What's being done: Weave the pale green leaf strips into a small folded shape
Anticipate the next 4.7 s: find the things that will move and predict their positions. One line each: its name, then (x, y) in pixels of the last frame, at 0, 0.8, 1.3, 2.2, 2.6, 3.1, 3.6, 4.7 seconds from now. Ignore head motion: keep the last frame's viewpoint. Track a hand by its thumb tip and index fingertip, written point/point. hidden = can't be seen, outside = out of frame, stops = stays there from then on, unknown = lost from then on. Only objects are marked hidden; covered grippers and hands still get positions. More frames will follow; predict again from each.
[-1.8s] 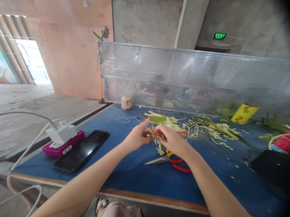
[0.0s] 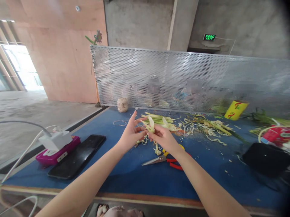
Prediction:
pale green folded leaf strips: (150, 128) (156, 126) (152, 130) (152, 127) (149, 130) (144, 124) (152, 129) (156, 128)
left hand: (150, 131)/(136, 109) (153, 133)/(142, 113) (144, 123)/(129, 107) (152, 130)/(136, 115) (154, 135)/(130, 116) (148, 127)/(135, 111) (152, 134)/(135, 113) (148, 139)/(146, 120)
right hand: (147, 135)/(144, 129) (154, 125)/(154, 127) (150, 129)/(153, 134) (152, 126)/(151, 127) (151, 127)/(151, 125) (156, 128)/(153, 123) (151, 133)/(147, 133) (154, 125)/(153, 130)

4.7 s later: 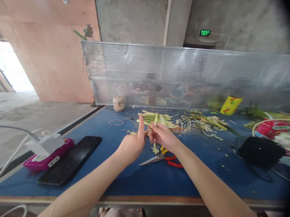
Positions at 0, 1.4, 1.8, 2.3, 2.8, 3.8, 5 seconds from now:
pale green folded leaf strips: (152, 127) (151, 128) (149, 129) (149, 132) (150, 133) (146, 129) (153, 126)
left hand: (145, 139)/(143, 119) (150, 139)/(139, 118) (149, 136)/(135, 112) (151, 135)/(144, 118) (153, 139)/(144, 116) (147, 133)/(140, 112) (147, 132)/(130, 112)
right hand: (150, 124)/(150, 129) (147, 130)/(149, 131) (147, 127)/(146, 130) (150, 128)/(148, 123) (153, 124)/(151, 123) (153, 135)/(153, 138) (148, 127)/(150, 130)

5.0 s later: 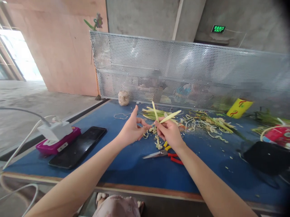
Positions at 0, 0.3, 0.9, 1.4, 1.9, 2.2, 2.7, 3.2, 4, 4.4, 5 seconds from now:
pale green folded leaf strips: (159, 122) (156, 126) (154, 127) (153, 126) (155, 125) (155, 126) (152, 125) (149, 125) (152, 126) (152, 127) (154, 124)
left hand: (152, 127)/(136, 106) (153, 130)/(141, 108) (152, 125)/(140, 110) (151, 125)/(142, 113) (153, 130)/(152, 115) (154, 133)/(153, 118) (152, 130)/(146, 106) (152, 127)/(145, 108) (153, 129)/(145, 107) (149, 127)/(140, 105) (148, 126)/(147, 107)
right hand: (155, 122)/(155, 125) (156, 120)/(153, 127) (149, 127)/(149, 134) (151, 125)/(150, 132) (152, 125)/(152, 128) (152, 126)/(153, 128) (153, 128)/(151, 119) (153, 130)/(154, 118) (153, 128)/(148, 122) (153, 131)/(149, 132) (153, 124)/(152, 130)

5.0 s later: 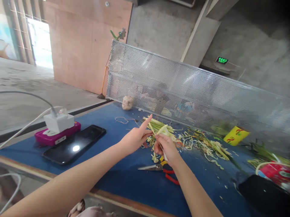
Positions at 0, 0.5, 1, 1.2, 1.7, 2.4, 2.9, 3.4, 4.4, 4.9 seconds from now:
pale green folded leaf strips: (156, 135) (157, 135) (158, 135) (157, 135) (157, 136) (148, 137) (160, 134) (159, 132) (155, 135) (157, 134)
left hand: (150, 135)/(152, 116) (150, 137)/(154, 118) (151, 140)/(148, 115) (154, 133)/(143, 115) (153, 131)/(139, 114) (153, 135)/(139, 111) (152, 126)/(147, 116) (155, 139)/(148, 115) (153, 136)/(143, 114) (153, 136)/(148, 114)
right hand: (155, 135)/(153, 140) (155, 134)/(154, 139) (159, 132)/(156, 137) (155, 135)/(154, 141) (152, 139)/(153, 145) (146, 143)/(144, 151) (161, 132)/(154, 136) (158, 136)/(157, 133) (154, 135)/(153, 135) (157, 134)/(156, 131)

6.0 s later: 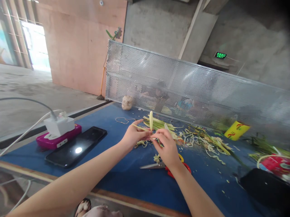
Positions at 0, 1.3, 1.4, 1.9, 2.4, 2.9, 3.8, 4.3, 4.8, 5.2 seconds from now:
pale green folded leaf strips: (151, 130) (152, 133) (152, 132) (147, 130) (153, 138) (151, 136) (155, 136) (155, 137) stops
left hand: (154, 132)/(143, 121) (153, 137)/(143, 117) (153, 136)/(143, 117) (148, 134)/(134, 114) (153, 142)/(144, 115) (153, 138)/(139, 117) (160, 147)/(150, 121) (161, 147)/(153, 123) (159, 144)/(156, 126) (158, 142)/(156, 127)
right hand: (153, 140)/(150, 139) (154, 133)/(157, 137) (154, 133)/(157, 136) (153, 141)/(149, 142) (158, 135)/(157, 136) (157, 138)/(157, 132) (155, 138)/(154, 138) (157, 136)/(157, 129) (157, 144)/(158, 147) (158, 145)/(160, 146)

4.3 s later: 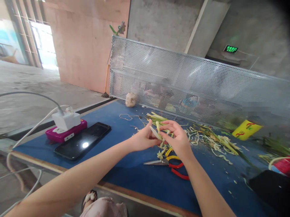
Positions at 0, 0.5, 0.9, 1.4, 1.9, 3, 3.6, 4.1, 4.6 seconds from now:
left hand: (165, 143)/(156, 119) (162, 141)/(159, 122) (162, 139)/(159, 123) (159, 137)/(154, 120) (161, 135)/(156, 118) (161, 133)/(152, 116) (158, 134)/(154, 116) (158, 132)/(154, 113) (158, 135)/(158, 113)
right hand: (160, 132)/(161, 126) (160, 141)/(162, 144) (161, 142)/(163, 142) (160, 140)/(162, 142) (159, 137)/(160, 128) (157, 136)/(155, 130) (158, 137)/(158, 130) (159, 134)/(163, 129) (161, 135)/(163, 130)

